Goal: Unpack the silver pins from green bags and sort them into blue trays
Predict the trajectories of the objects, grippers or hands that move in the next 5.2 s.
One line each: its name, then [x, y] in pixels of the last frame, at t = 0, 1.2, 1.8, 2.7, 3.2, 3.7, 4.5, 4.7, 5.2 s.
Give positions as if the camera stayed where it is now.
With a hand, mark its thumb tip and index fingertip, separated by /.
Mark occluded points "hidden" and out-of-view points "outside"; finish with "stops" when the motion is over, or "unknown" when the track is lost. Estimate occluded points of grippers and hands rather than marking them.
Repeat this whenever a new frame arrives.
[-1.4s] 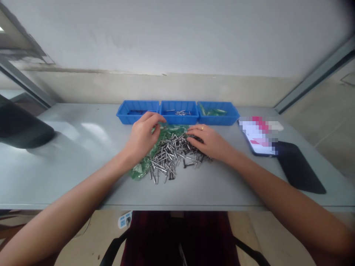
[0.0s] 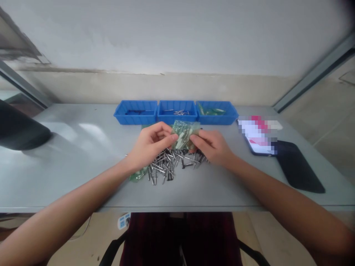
left hand: [177, 137]/[173, 140] [177, 136]/[173, 138] [178, 140]/[175, 138] [177, 140]/[173, 114] [177, 139]/[174, 137] [177, 139]/[171, 141] [178, 140]/[177, 140] [179, 143]/[180, 143] [176, 141]/[185, 141]
right hand: [190, 137]/[201, 151] [187, 142]/[182, 134] [187, 141]/[184, 132] [191, 141]/[184, 122] [191, 139]/[186, 122] [189, 135]/[190, 139] [181, 149]/[181, 120] [179, 156]/[184, 115] [185, 140]/[187, 146]

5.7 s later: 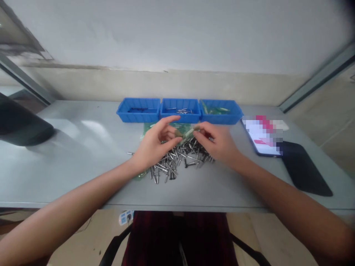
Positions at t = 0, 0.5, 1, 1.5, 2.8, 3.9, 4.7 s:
small green plastic bag of pins: [187, 134] [186, 133] [186, 132] [186, 127] [185, 130] stops
left hand: [181, 139]/[181, 118] [179, 134]/[178, 132] [178, 131]/[180, 129] [177, 130]/[180, 132] [181, 138]/[181, 133] [181, 139]/[177, 140] [181, 138]/[177, 137]
right hand: [194, 132]/[196, 137] [192, 135]/[192, 138] [193, 134]/[188, 134] [197, 134]/[193, 138] [190, 138]/[189, 132] [190, 141]/[193, 139] [192, 138]/[194, 139]

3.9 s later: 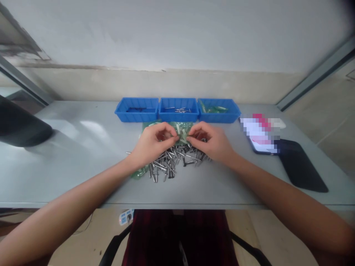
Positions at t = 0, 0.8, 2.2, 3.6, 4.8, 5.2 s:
left hand: [179, 139]/[175, 140] [179, 138]/[175, 136] [182, 143]/[181, 140] [178, 134]/[175, 131] [176, 130]/[173, 138] [179, 136]/[175, 133]
right hand: [188, 140]/[191, 139] [190, 137]/[191, 138] [187, 139]/[187, 134] [190, 135]/[188, 139] [199, 136]/[189, 136] [189, 136]/[187, 133]

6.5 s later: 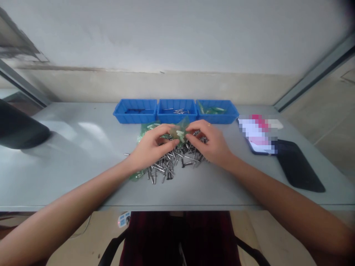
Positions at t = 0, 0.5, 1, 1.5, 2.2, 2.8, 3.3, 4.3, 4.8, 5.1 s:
small green plastic bag of pins: [180, 132] [184, 131] [182, 134] [181, 133] [183, 130] [182, 133] [183, 132] [182, 129] [202, 105] [211, 107]
left hand: [179, 142]/[180, 140] [180, 142]/[183, 138] [177, 136]/[174, 139] [177, 135]/[173, 139] [172, 131]/[178, 130] [177, 137]/[173, 119] [176, 136]/[177, 133] [174, 135]/[177, 133] [174, 134]/[177, 128] [176, 146]/[181, 142]
right hand: [188, 136]/[187, 134] [187, 139]/[182, 138] [186, 136]/[194, 146] [188, 135]/[195, 144] [194, 130]/[186, 128] [190, 135]/[187, 137] [191, 136]/[196, 125] [197, 137]/[188, 138] [205, 117]/[203, 106] [210, 115]/[211, 100]

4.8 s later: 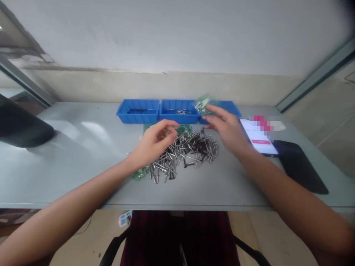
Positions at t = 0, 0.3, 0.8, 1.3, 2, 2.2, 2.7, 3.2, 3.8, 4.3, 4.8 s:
small green plastic bag of pins: [204, 105] [213, 107] stops
small green plastic bag of pins: [183, 130] [183, 130] [183, 130] [183, 130] [180, 120] [181, 119] [178, 121] [181, 133] [183, 133] [188, 135] [188, 135]
left hand: [176, 134]/[179, 128] [178, 145]/[183, 142] [176, 143]/[178, 142] [178, 146]/[179, 146] [174, 129]/[171, 128] [174, 126]/[171, 123] [173, 124]/[169, 129] [177, 130]/[172, 137] [183, 140]/[176, 136] [184, 143]/[175, 150] [183, 142]/[176, 153]
right hand: [207, 117]/[205, 106] [212, 116]/[213, 101] [190, 139]/[186, 137] [183, 149]/[176, 135] [201, 125]/[193, 120] [204, 122]/[195, 118] [199, 126]/[199, 130] [187, 137]/[184, 127] [190, 133]/[191, 136] [191, 136]/[193, 137] [191, 138]/[196, 140]

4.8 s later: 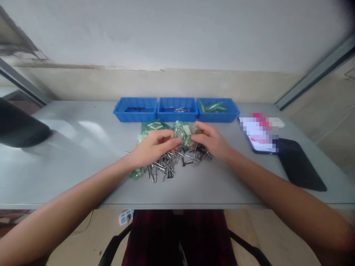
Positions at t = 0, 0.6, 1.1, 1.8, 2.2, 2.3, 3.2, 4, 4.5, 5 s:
small green plastic bag of pins: [186, 134] [185, 134] [180, 133] [185, 133] [186, 133] [185, 133] [183, 130] [178, 132] stops
left hand: [181, 141]/[174, 152] [182, 140]/[173, 145] [182, 142]/[172, 148] [177, 142]/[185, 143] [178, 137]/[176, 140] [178, 136]/[174, 141] [175, 132]/[173, 137] [175, 132]/[176, 122] [176, 132]/[174, 129] [177, 132]/[174, 130]
right hand: [189, 137]/[194, 139] [189, 136]/[195, 139] [186, 136]/[191, 136] [186, 142]/[187, 142] [188, 139]/[189, 142] [188, 138]/[190, 142] [191, 129]/[196, 141] [188, 135]/[185, 132] [189, 134]/[190, 134] [189, 135]/[190, 134]

